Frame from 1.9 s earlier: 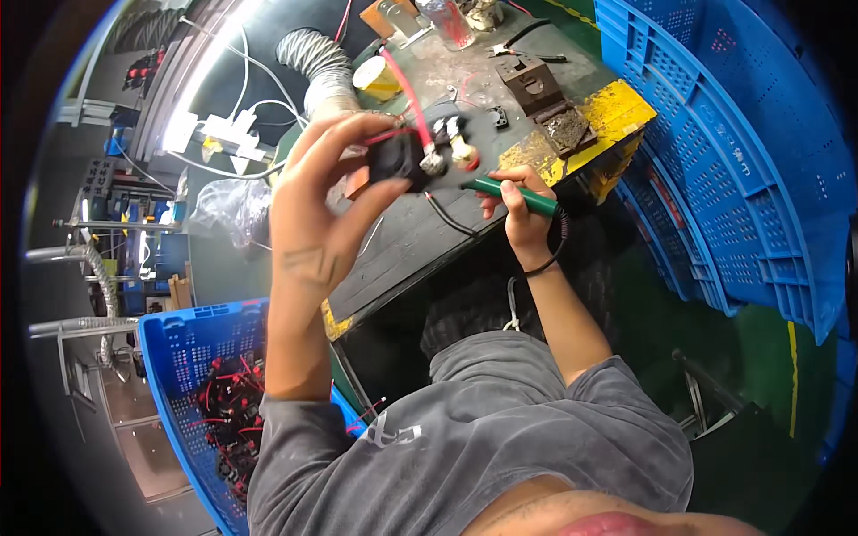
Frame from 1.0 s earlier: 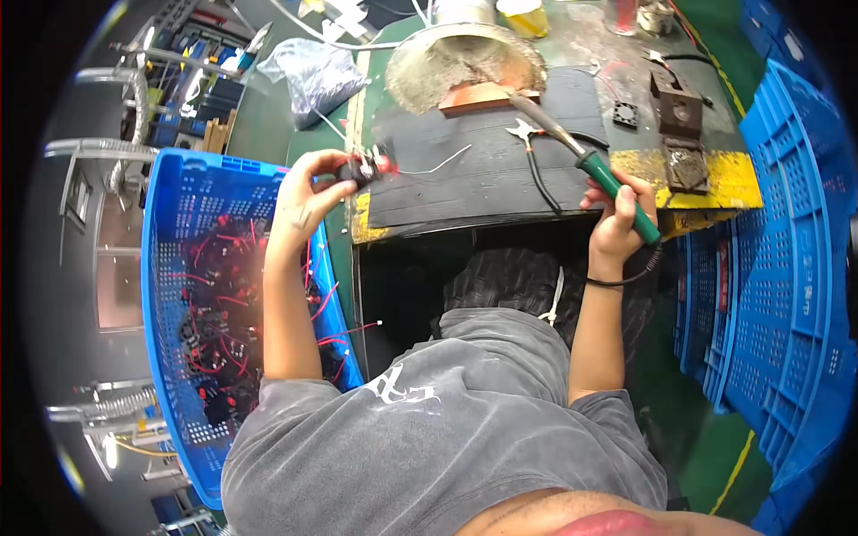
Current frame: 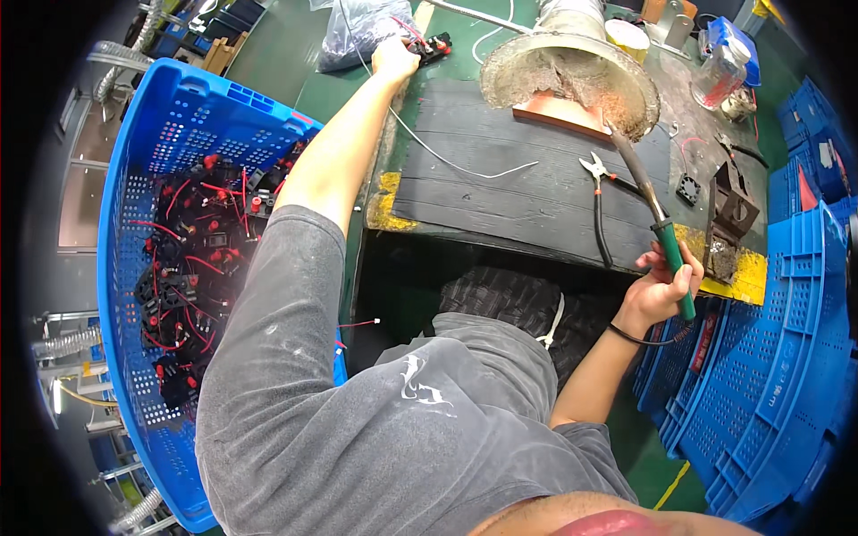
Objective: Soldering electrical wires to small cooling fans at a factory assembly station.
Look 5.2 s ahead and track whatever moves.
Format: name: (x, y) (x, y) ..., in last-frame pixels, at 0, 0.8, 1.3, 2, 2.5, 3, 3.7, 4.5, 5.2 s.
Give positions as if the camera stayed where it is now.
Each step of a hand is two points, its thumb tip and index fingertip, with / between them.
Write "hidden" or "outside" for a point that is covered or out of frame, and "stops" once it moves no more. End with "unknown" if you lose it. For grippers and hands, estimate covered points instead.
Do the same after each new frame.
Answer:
black fan assembly with red wires: hidden (285, 205) (281, 206) (244, 151) (209, 148) (285, 141) (510, 178) (552, 133) (554, 125)
left hand: (418, 57)/(407, 42) (282, 184)/(275, 172) (265, 219)/(275, 187) (228, 148)/(239, 133) (191, 141)/(209, 139) (256, 133)/(295, 126) (489, 175)/(495, 177) (531, 141)/(529, 139) (535, 137)/(537, 130)

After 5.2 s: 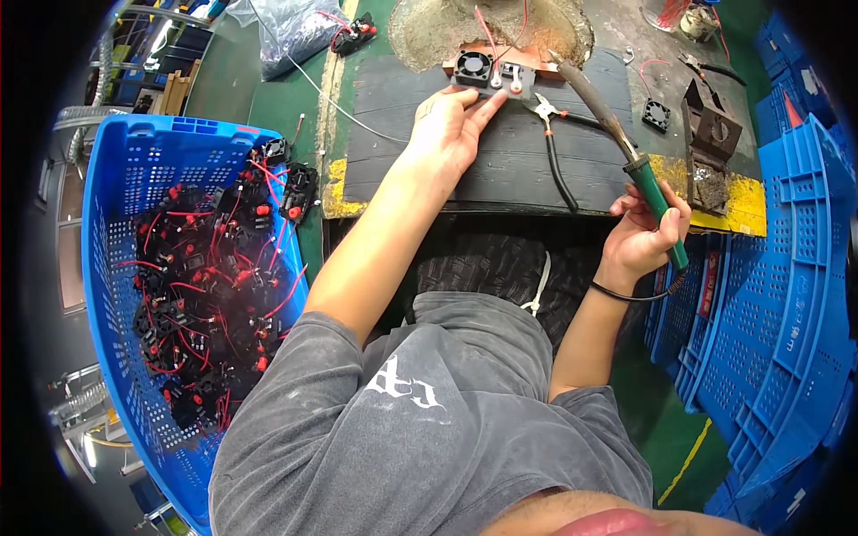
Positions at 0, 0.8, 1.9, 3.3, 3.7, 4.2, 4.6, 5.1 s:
green-handled soldering iron: (634, 159) (634, 160) (634, 161) (655, 180) (638, 167) (626, 153) (636, 147) (636, 144)
thin silver solder wire: (349, 117) (349, 117) (323, 58) (320, 71) (318, 76) stops
left hand: (474, 92)/(476, 84) (476, 102)/(472, 91) (490, 102)/(500, 108) (471, 83)/(472, 75) (471, 75)/(472, 64) stops
right hand: (679, 212)/(662, 185) (680, 214)/(663, 187) (682, 210)/(663, 185) (698, 236)/(688, 204) (684, 220)/(677, 189) (683, 193)/(668, 169) (691, 178)/(672, 160) (690, 172)/(672, 155)

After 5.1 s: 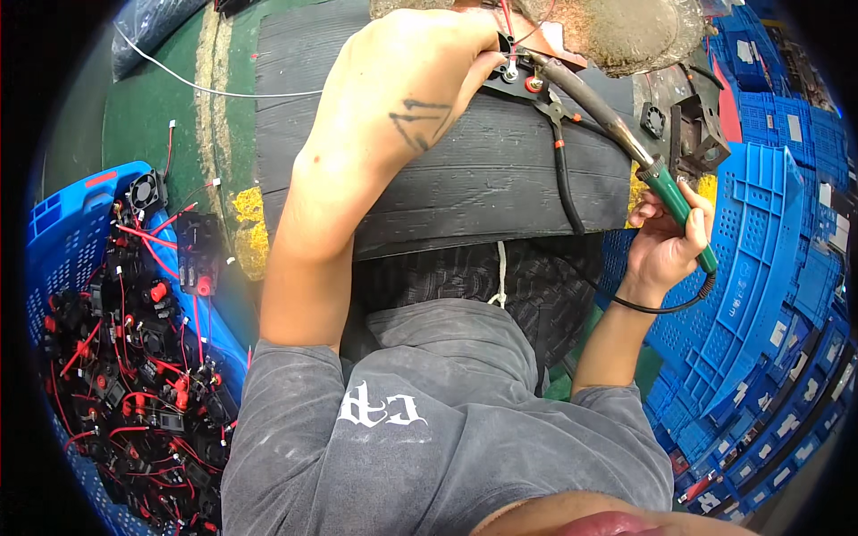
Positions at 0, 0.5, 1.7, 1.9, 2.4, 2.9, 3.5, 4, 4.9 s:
green-handled soldering iron: (645, 162) (644, 163) (643, 164) (646, 165) (646, 163) (645, 163) (646, 162) (656, 176) (637, 176)
thin silver solder wire: (248, 95) (250, 93) (252, 91) (251, 90) (253, 90) (252, 92) (256, 93) (263, 86) (266, 86)
left hand: (503, 59)/(500, 43) (502, 60)/(499, 44) (502, 57)/(499, 43) (502, 57)/(498, 43) (506, 60)/(499, 44) (536, 51)/(581, 43) (534, 47)/(573, 36) (529, 48)/(553, 29) (521, 72)/(518, 50)
right hand: (701, 213)/(681, 185) (697, 214)/(680, 186) (700, 218)/(682, 189) (701, 219)/(684, 188) (702, 218)/(684, 189) (701, 217)/(682, 188) (699, 217)/(681, 187) (704, 237)/(689, 202) (689, 236)/(672, 201)

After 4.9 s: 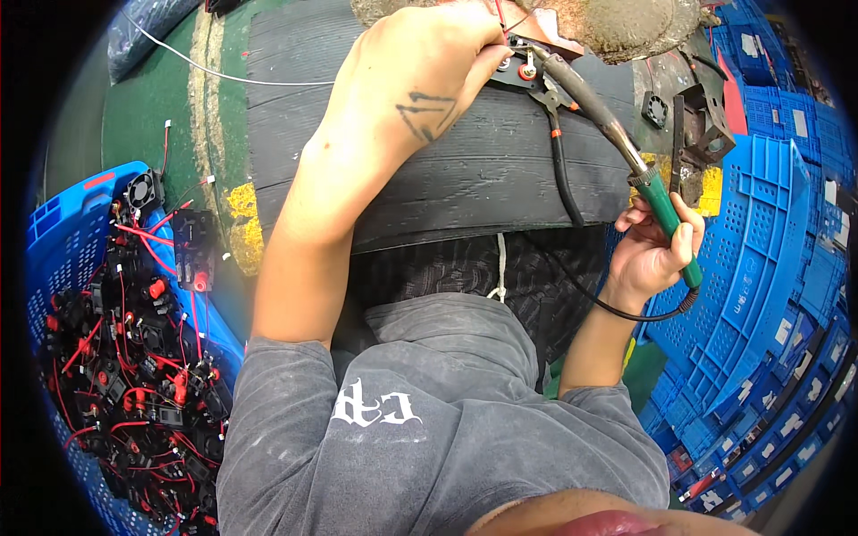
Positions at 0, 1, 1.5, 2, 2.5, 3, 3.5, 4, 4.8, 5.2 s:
green-handled soldering iron: (639, 167) (624, 175) (624, 176) (622, 177) (622, 175) (629, 174) (625, 174) (635, 174) (629, 167) (630, 168)
thin silver solder wire: (255, 82) (265, 79) (272, 78) (271, 78) (274, 77) (274, 76) (272, 77) (275, 73) (280, 69) (294, 67)
left hand: (513, 59)/(510, 37) (522, 50)/(511, 44) (528, 53)/(516, 43) (525, 53)/(514, 46) (520, 57)/(504, 50) (521, 56)/(507, 49) (527, 58)/(513, 48) (517, 54)/(502, 48) (519, 53)/(530, 26) (519, 52)/(543, 21)
right hand: (693, 230)/(676, 194) (656, 234)/(656, 208) (657, 238)/(658, 209) (654, 237)/(654, 209) (657, 233)/(653, 204) (668, 231)/(660, 200) (668, 231)/(658, 202) (673, 234)/(664, 200) (671, 227)/(660, 195) (669, 224)/(658, 194)

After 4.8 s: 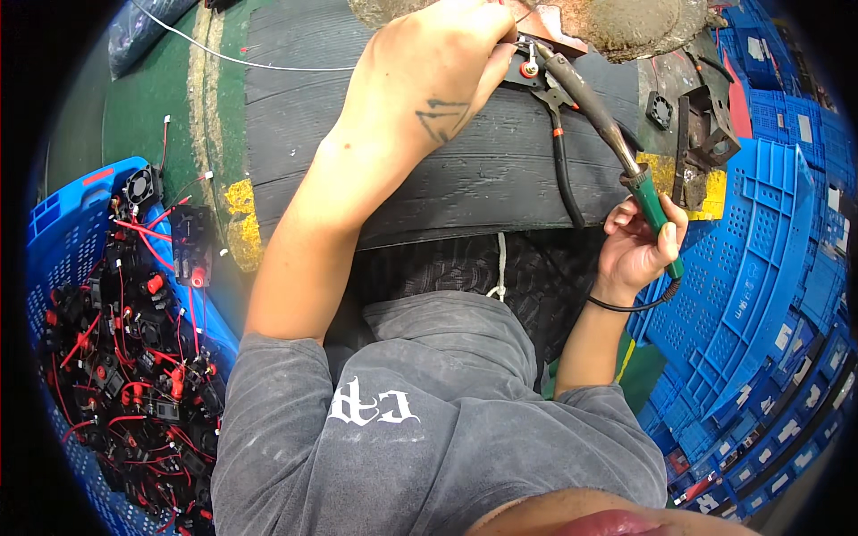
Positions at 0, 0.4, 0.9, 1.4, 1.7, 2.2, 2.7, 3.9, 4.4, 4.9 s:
green-handled soldering iron: (631, 167) (632, 169) (630, 165) (636, 164) (646, 164) (650, 165) (647, 165) (679, 230) (684, 272) (681, 279)
black fan assembly with red wires: (519, 64) (519, 64) (519, 64) (519, 64) (519, 64) (498, 56) (495, 60) (505, 55) (525, 28) (528, 22)
thin silver solder wire: (271, 68) (284, 65) (268, 72) (262, 74) (264, 67) (324, 98) stops
left hand: (518, 49)/(529, 22) (518, 48)/(543, 17) (529, 37)/(546, 15) (529, 31)/(552, 9) (523, 23)/(527, 2) (462, 69)/(468, 4) (459, 76)/(459, 24) (462, 73)/(460, 18) (477, 58)/(477, 3) (481, 47)/outside
right hand: (673, 230)/(663, 197) (671, 227)/(661, 196) (673, 226)/(661, 196) (680, 226)/(667, 195) (687, 226)/(674, 193) (689, 226)/(675, 190) (688, 227)/(674, 190) (703, 287)/(698, 257) (696, 319)/(692, 294) (692, 323)/(689, 301)

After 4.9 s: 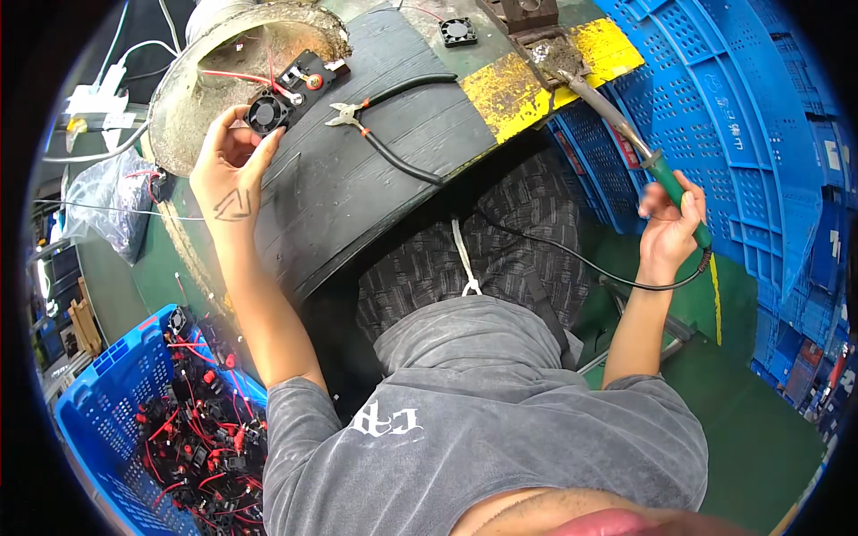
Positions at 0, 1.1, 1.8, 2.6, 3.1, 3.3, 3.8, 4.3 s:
green-handled soldering iron: (648, 154) (658, 179) (644, 163) (641, 164) (613, 130) (589, 115) (573, 120) (571, 128)
black fan assembly with red wires: (290, 92) (278, 142) (168, 271) (186, 157) (150, 190) (161, 193) stops
black fan assembly with red wires: (225, 343) (225, 343) (225, 343) (225, 343) (225, 343) (225, 343) (221, 336) (182, 337)
left hand: (279, 133)/(253, 109) (259, 182)/(238, 146) (161, 301)/(152, 263) (186, 175)/(165, 168) (143, 205)/(135, 183) (164, 311)/(159, 295) (244, 344)/(207, 340) (197, 361)/(192, 335)
right hand: (693, 193)/(676, 172) (680, 235)/(682, 211) (680, 221)/(678, 191) (680, 221)/(676, 191) (669, 186)/(650, 149) (662, 173)/(634, 135) (644, 168)/(616, 132) (644, 178)/(616, 142)

